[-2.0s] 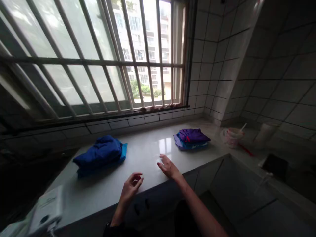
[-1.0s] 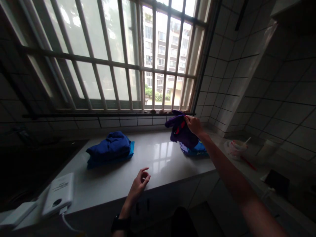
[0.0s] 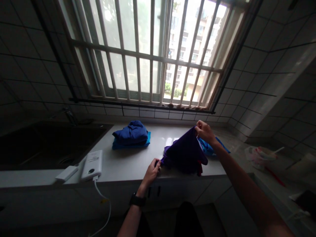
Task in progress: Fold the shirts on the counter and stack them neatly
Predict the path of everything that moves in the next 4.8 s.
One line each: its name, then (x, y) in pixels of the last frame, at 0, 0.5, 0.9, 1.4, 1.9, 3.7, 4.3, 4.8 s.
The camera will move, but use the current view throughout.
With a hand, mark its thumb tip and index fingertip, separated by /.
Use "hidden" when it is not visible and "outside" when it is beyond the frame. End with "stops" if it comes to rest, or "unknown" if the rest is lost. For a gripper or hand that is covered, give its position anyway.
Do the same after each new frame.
purple shirt with pink patterned sleeve: (186, 153) (180, 156) (180, 163) (183, 162) (182, 164) (173, 183) (167, 170) (167, 170)
left hand: (162, 161)/(161, 164) (165, 165)/(158, 164) (160, 160)/(157, 163) (162, 163)/(156, 162) (160, 159)/(161, 164) (149, 151)/(150, 151) (161, 157)/(161, 149) (159, 155)/(158, 151)
right hand: (197, 127)/(198, 127) (189, 161)/(186, 153) (191, 138)/(187, 136) (206, 143)/(203, 135) (193, 154)/(193, 143) unknown

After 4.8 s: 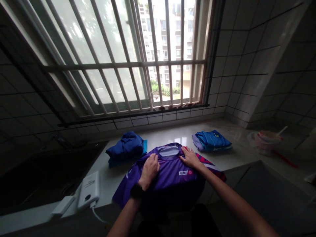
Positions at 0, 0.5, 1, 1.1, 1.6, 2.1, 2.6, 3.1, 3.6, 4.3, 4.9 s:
purple shirt with pink patterned sleeve: (169, 178) (168, 180) (168, 181) (168, 181) (165, 183) (165, 182) (171, 182) (175, 179) (174, 179) (173, 162) (174, 165)
left hand: (158, 163)/(157, 158) (163, 163)/(161, 156) (163, 162)/(161, 155) (164, 162)/(161, 155) (163, 163)/(161, 155) (144, 164)/(141, 159) (144, 154)/(149, 162) (158, 164)/(159, 160) (149, 150)/(150, 150) (151, 176)/(152, 174) (143, 177)/(148, 174)
right hand: (180, 157)/(180, 148) (189, 146)/(188, 143) (213, 164)/(215, 164) (212, 161)/(216, 163) (185, 150)/(183, 151) (181, 162)/(179, 158) (181, 161)/(181, 154) (183, 156)/(182, 153) (183, 150)/(183, 149) (197, 165)/(193, 165) (214, 168)/(208, 166)

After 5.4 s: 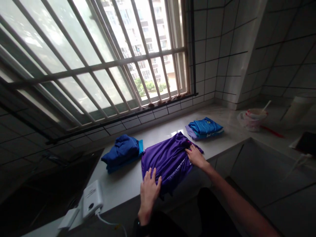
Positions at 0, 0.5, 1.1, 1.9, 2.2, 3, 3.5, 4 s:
purple shirt with pink patterned sleeve: (168, 161) (167, 160) (168, 158) (163, 154) (164, 154) (162, 165) (164, 153) (153, 140)
left hand: (158, 175)/(155, 167) (154, 171)/(151, 162) (159, 191)/(161, 176) (143, 150)/(140, 144) (156, 162)/(155, 156) unknown
right hand: (187, 151)/(184, 148) (176, 155)/(178, 147) (178, 159)/(173, 151) (178, 140)/(172, 134) (172, 163)/(170, 156) (175, 175)/(168, 174) (172, 154)/(170, 150) (175, 152)/(173, 149)

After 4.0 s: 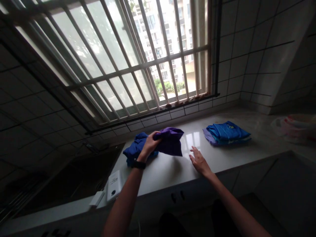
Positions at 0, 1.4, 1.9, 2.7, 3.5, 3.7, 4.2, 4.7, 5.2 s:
purple shirt with pink patterned sleeve: (169, 141) hidden (140, 142) stops
blue marathon shirt with white lettering: (228, 132) (228, 132) (228, 132) (226, 132) (177, 161) (182, 155) (189, 164) (193, 176) (187, 171)
right hand: (190, 156)/(189, 151) (189, 155)/(188, 150) (190, 154)/(188, 149) (211, 126)/(213, 124) (177, 133)/(175, 136) (193, 117)/(193, 110) (207, 183)/(190, 158) (200, 156)/(193, 152) (196, 161)/(194, 152)

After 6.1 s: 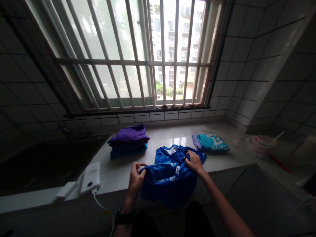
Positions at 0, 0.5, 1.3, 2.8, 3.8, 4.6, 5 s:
blue marathon shirt with white lettering: (171, 174) (166, 176) (163, 175) (166, 176) (164, 176) (158, 176) (159, 175)
left hand: (145, 167)/(142, 165) (149, 171)/(149, 168) (165, 163)/(164, 155) unknown
right hand: (186, 158)/(185, 155) (185, 159)/(183, 157) (187, 155)/(185, 153) (211, 168)/(212, 160) unknown

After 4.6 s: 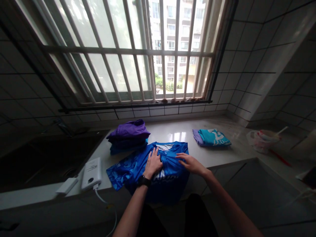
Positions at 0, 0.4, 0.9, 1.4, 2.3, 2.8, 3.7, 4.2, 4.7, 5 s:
blue marathon shirt with white lettering: (159, 171) (160, 170) (159, 171) (161, 171) (168, 171) (166, 163) (167, 164) (168, 156) (167, 160) (168, 160)
left hand: (159, 160)/(162, 152) (165, 158)/(163, 150) (131, 159)/(130, 159) (138, 154)/(135, 154) (146, 154)/(143, 152) (153, 135)/(153, 134) (153, 176)/(159, 168) (149, 153)/(154, 149) (150, 161)/(156, 155) (156, 163)/(155, 155)
right hand: (178, 161)/(174, 159) (180, 159)/(176, 153) (174, 161)/(172, 153) (174, 161)/(172, 154) (187, 146)/(188, 139) (174, 139)/(173, 138) (183, 167)/(177, 164) (187, 151)/(183, 148) (185, 167)/(180, 156) (179, 166)/(181, 157)

